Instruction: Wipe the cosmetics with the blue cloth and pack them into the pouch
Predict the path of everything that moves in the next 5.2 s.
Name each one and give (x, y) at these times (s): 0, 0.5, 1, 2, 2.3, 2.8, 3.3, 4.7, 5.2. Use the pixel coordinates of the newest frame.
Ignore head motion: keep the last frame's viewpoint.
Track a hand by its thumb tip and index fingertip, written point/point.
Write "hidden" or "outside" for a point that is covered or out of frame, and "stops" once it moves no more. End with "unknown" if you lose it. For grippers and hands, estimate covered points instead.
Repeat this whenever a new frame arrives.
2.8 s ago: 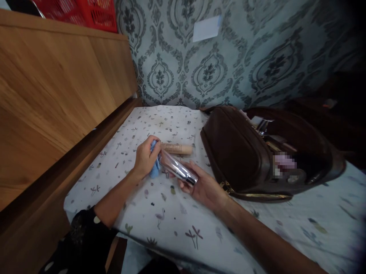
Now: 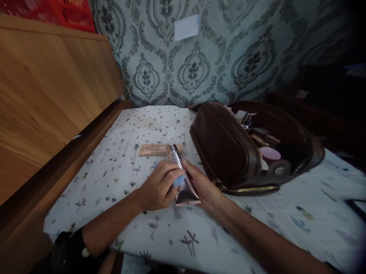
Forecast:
blue cloth: (177, 181) (163, 162) (166, 169) (162, 169) (158, 166) (156, 166) (154, 169) (153, 164) (156, 164)
shiny rose-gold tube: (182, 180) (179, 186) (180, 181) (184, 182) (181, 185) (181, 185) (179, 190) (177, 189) (178, 185)
left hand: (178, 183)/(187, 171) (165, 159)/(168, 155) (167, 163)/(171, 157) (164, 161)/(168, 156) (160, 156)/(163, 151) (159, 156)/(164, 150) (162, 156)/(166, 155) (163, 154)/(162, 160) (160, 155)/(158, 143)
right hand: (180, 160)/(177, 165) (173, 165)/(169, 160) (178, 160)/(174, 158) (175, 165)/(170, 174) (174, 165)/(169, 167) (175, 164)/(169, 167) (172, 172)/(167, 180) (168, 176)/(162, 173) (173, 166)/(167, 166)

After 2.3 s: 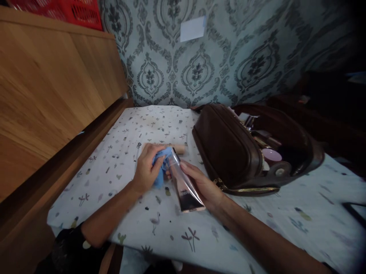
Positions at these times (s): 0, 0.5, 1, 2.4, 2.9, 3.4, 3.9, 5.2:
blue cloth: (161, 164) (159, 164) (158, 166) (157, 162) (160, 162) (166, 171) (162, 165) (159, 160)
shiny rose-gold tube: (184, 183) (183, 182) (182, 187) (180, 186) (180, 182) (184, 180) (186, 182) (178, 179)
left hand: (163, 154)/(167, 150) (163, 154)/(167, 148) (166, 154)/(170, 154) (167, 152)/(165, 158) (164, 153)/(162, 141) (173, 165)/(175, 161) (166, 158)/(169, 152) (159, 152)/(164, 143)
right hand: (178, 163)/(172, 165) (178, 162)/(172, 165) (176, 169)/(170, 177) (172, 173)/(165, 170) (177, 164)/(170, 164) (179, 160)/(175, 166) (177, 163)/(172, 164) (174, 164)/(168, 162)

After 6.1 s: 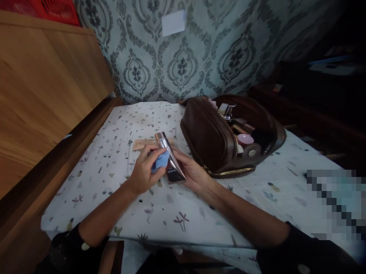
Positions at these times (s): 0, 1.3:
blue cloth: (161, 161) (151, 176)
shiny rose-gold tube: (170, 159) (166, 166)
left hand: (164, 163)/(170, 150) (168, 155)/(161, 148)

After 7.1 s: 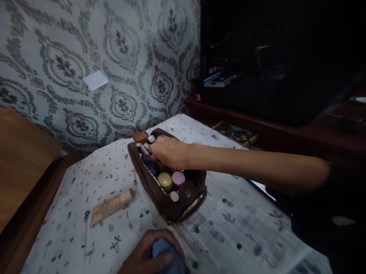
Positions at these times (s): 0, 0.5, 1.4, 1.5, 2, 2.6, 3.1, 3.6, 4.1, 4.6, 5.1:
blue cloth: (167, 256) (90, 214) (119, 223) (125, 225) (91, 238) (123, 229) (84, 264) outside (102, 270) (79, 273) (83, 268)
beige cosmetic tube: (112, 206) (112, 206) (102, 234) (103, 234) (110, 238) (97, 245) (105, 246) (112, 230) (116, 247) outside (116, 271)
left hand: (168, 255)/(176, 249) (94, 195)/(97, 192) (120, 216)/(119, 214) (130, 219)/(128, 217) (96, 211)/(97, 222) (127, 224)/(125, 220) (104, 225)/(91, 248) (111, 240)/(107, 244) (101, 224)/(106, 236) (85, 233)/(96, 240) (80, 225)/(94, 239)
right hand: (157, 157)/(157, 158) (159, 247)/(165, 265) (127, 239)/(125, 231) (127, 239)/(128, 234) (120, 243)/(124, 230) (118, 249)/(124, 237) (115, 252)/(121, 227) (114, 237)/(121, 218) (108, 259)/(109, 226) outside/(109, 269) outside/(111, 261)

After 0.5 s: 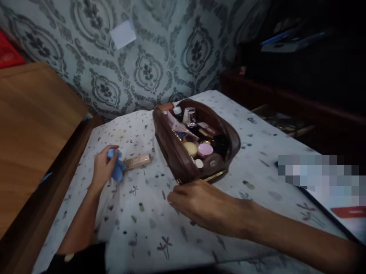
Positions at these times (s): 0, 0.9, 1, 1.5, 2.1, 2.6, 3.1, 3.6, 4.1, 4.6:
blue cloth: (117, 164) (140, 177) (144, 180) (116, 183) (143, 182) (112, 196) (120, 205) (127, 202) (112, 199) (114, 197)
beige cosmetic tube: (133, 163) (125, 181) (126, 181) (131, 185) (122, 187) (128, 189) (136, 179) (138, 191) (139, 208) (139, 205)
left hand: (120, 151)/(122, 150) (141, 172)/(140, 170) (150, 175)/(147, 174) (121, 164)/(120, 173) (147, 178)/(144, 176) (127, 175)/(117, 188) (136, 185)/(131, 187) (128, 171)/(130, 182) (117, 174)/(123, 182) (112, 168)/(121, 182)
right hand: (178, 199)/(181, 211) (145, 189)/(144, 184) (146, 189)/(146, 187) (140, 190)/(143, 182) (139, 193)/(144, 187) (137, 194)/(141, 180) (137, 184)/(142, 173) (133, 196)/(133, 176) (129, 209)/(133, 203) (129, 207)/(134, 199)

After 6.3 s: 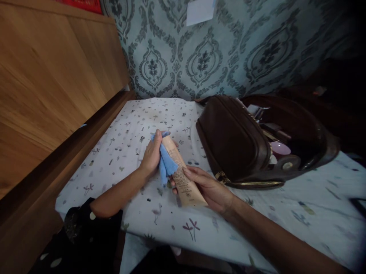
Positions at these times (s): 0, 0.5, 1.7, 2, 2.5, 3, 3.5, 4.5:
blue cloth: (165, 162) (162, 167) (158, 179) (157, 172) (176, 162) (148, 155) (138, 135) (175, 153)
beige cosmetic tube: (182, 174) (174, 171) (184, 170) (182, 169) (187, 162) (176, 159) (169, 158) (179, 164)
left hand: (160, 128)/(172, 136) (165, 131)/(177, 148) (190, 155)/(185, 174) (179, 144)/(173, 158) (176, 181)/(178, 163) (163, 158)/(161, 158) (142, 119)/(144, 117) (181, 152)/(181, 145)
right hand: (183, 169)/(173, 175) (179, 171)/(166, 171) (198, 151)/(195, 148) (198, 154)/(199, 153) (195, 154)/(199, 155) (194, 153)/(194, 159) (185, 158)/(183, 162) (181, 166)/(181, 162)

